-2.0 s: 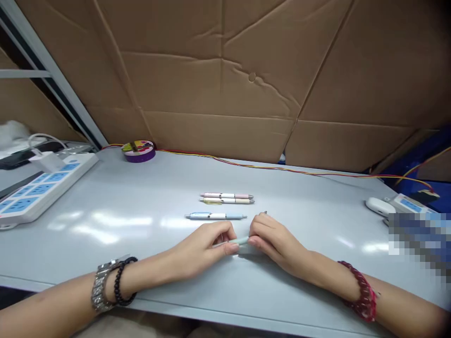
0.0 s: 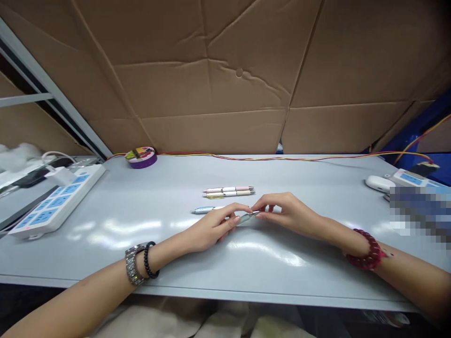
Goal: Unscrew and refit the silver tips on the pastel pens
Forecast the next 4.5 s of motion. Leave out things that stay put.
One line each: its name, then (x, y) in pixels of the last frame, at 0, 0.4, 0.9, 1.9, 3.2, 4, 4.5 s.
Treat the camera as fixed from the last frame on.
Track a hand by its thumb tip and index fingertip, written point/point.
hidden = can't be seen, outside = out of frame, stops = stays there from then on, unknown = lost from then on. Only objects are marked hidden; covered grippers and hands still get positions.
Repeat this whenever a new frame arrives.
mint green pen: (242, 219) (241, 221) (238, 219) (217, 211) stops
cream yellow pen: (228, 194) (228, 194) (228, 194) (229, 181) (244, 230) stops
silver cone pen tip: (255, 213) (261, 201) (271, 194) hidden (273, 196) stops
left hand: (241, 216)/(252, 213) (240, 217)/(251, 216) (235, 218)/(234, 219) (245, 256)/(243, 261) (248, 230)/(244, 240) (248, 223)/(246, 243) (253, 232)/(244, 240)
right hand: (257, 214)/(252, 215) (265, 202)/(261, 205) (276, 196)/(270, 201) (249, 177)/(260, 188) (257, 233)/(259, 234) (253, 222)/(261, 230) (254, 225)/(263, 235)

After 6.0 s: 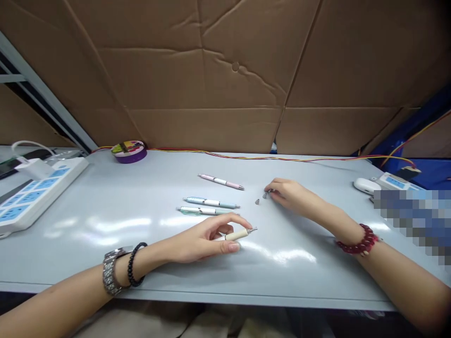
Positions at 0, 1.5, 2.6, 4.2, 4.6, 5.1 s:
cream yellow pen: (229, 237) (226, 235) (202, 216) stops
pink pen: (221, 181) (221, 181) (224, 172) (224, 221) (218, 230) (220, 235)
left hand: (243, 246)/(251, 232) (241, 240)/(251, 229) (218, 205)/(225, 196) unknown
right hand: (274, 193)/(265, 194) (261, 225)/(256, 225) (247, 165)/(250, 175) (238, 222)/(238, 243) (238, 236)/(242, 246) (241, 242)/(243, 242)

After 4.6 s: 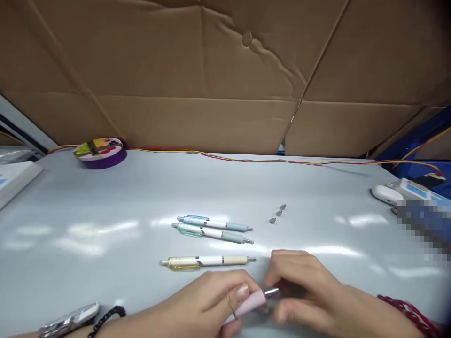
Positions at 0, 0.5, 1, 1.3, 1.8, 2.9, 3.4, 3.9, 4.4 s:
mint green pen: (213, 233) (213, 233) (213, 233) (213, 233) (213, 233) (213, 233) (213, 233) (231, 235) (232, 231)
cream yellow pen: (208, 261) (208, 261) (208, 261) (208, 261) (208, 261) (208, 261) (233, 248) (221, 245) (222, 240)
pink pen: (245, 306) (244, 305) (249, 297) (252, 298) (249, 293) (256, 298) (232, 263) (216, 259) (219, 249)
light blue pen: (215, 223) (215, 223) (215, 223) (215, 223) (215, 223) (215, 223) (215, 223) (234, 228) (234, 226)
silver cone pen tip: (271, 293) (268, 291) (278, 277) (275, 286) (283, 237) (287, 240) stops
left hand: (260, 286)/(258, 325) (252, 283)/(254, 318) (252, 278)/(259, 273) (257, 280)/(268, 296) (252, 272)/(262, 285) (245, 296)/(254, 297) (223, 263)/(240, 261) (220, 272)/(230, 220) (223, 257)/(223, 220)
right hand: (276, 309)/(272, 307) (269, 300)/(269, 295) (276, 286)/(274, 282) (278, 294)/(278, 294) (289, 240)/(280, 243) (283, 297)/(274, 294) (328, 268)/(321, 265) (310, 249)/(297, 242) (298, 217)/(280, 205)

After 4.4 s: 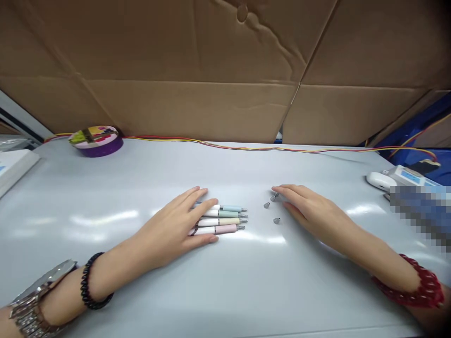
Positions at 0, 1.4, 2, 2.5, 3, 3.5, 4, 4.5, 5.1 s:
mint green pen: (225, 214) (209, 209) stops
pink pen: (211, 229) (216, 226) (219, 232) (224, 235) (236, 253) (237, 256) (232, 276) (233, 281) (233, 284)
light blue pen: (227, 208) (212, 203) stops
silver cone pen tip: (276, 193) hidden hidden hidden hidden hidden (281, 229) stops
silver cone pen tip: (277, 221) (269, 227) (269, 226) (273, 224) (275, 253) (272, 251) (265, 264) (265, 272) (268, 280)
left hand: (216, 236)/(217, 204) (212, 230)/(220, 217) (212, 233)/(207, 232) (213, 234)/(208, 236) (226, 255)/(212, 262) (224, 257)/(211, 268) (226, 277)/(221, 287) (225, 284)/(218, 292) (231, 286)/(219, 293)
right hand: (289, 201)/(274, 190) (292, 240)/(262, 226) (278, 227)/(267, 228) (283, 223)/(269, 218) (279, 256)/(275, 252) (278, 256)/(275, 257) (274, 265)/(268, 265) (270, 279)/(271, 271) (273, 293)/(279, 288)

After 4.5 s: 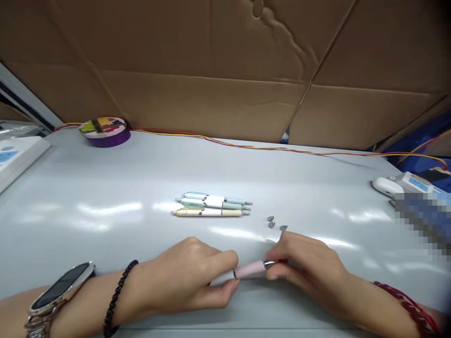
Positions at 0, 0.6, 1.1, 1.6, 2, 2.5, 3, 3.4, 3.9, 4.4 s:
pink pen: (235, 273) (236, 277) (237, 271) (239, 281) (238, 279) (242, 292) outside outside outside outside
silver cone pen tip: (269, 265) (271, 272) (270, 264) (271, 276) (269, 272) (277, 274) (260, 285) (254, 292) stops
left hand: (227, 275)/(220, 283) (233, 278)/(221, 284) (233, 277)/(222, 281) (237, 282)/(221, 283) (238, 280)/(222, 282) (242, 285)/(236, 276) outside outside outside outside
right hand: (273, 273)/(273, 266) (275, 286)/(280, 284) (270, 281)/(266, 265) (273, 287)/(282, 286) (271, 278)/(279, 281) (272, 283)/(280, 286) (257, 274)/(245, 329) (249, 292)/(240, 334) (248, 297)/outside (249, 295)/(242, 337)

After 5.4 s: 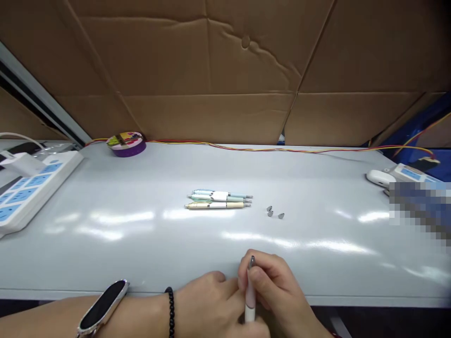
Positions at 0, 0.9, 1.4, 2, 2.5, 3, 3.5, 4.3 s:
cream yellow pen: (218, 206) (218, 206) (218, 206) (222, 209) (232, 229) (234, 237) (236, 241) (237, 240)
pink pen: (250, 302) (250, 304) (324, 272) (285, 199) stops
silver cone pen tip: (281, 216) (281, 216) (281, 216) (281, 216) (281, 218) (297, 245) (286, 254) (273, 246)
silver cone pen tip: (252, 263) (254, 275) (371, 239) hidden hidden hidden (307, 219) (307, 219)
left hand: (249, 326)/(249, 330) (243, 320)/(256, 325) (233, 297)/(242, 287) (212, 222)/(213, 214) (220, 225)/(225, 230) (222, 230)/(227, 238) (223, 233)/(230, 239) (220, 238)/(228, 244)
right hand: (245, 265)/(246, 295) (249, 282)/(250, 307) (360, 234)/(336, 249) (306, 218)/(301, 203) (287, 223)/(279, 220) (299, 245)/(312, 245) (289, 263)/(300, 252) (276, 252)/(276, 235)

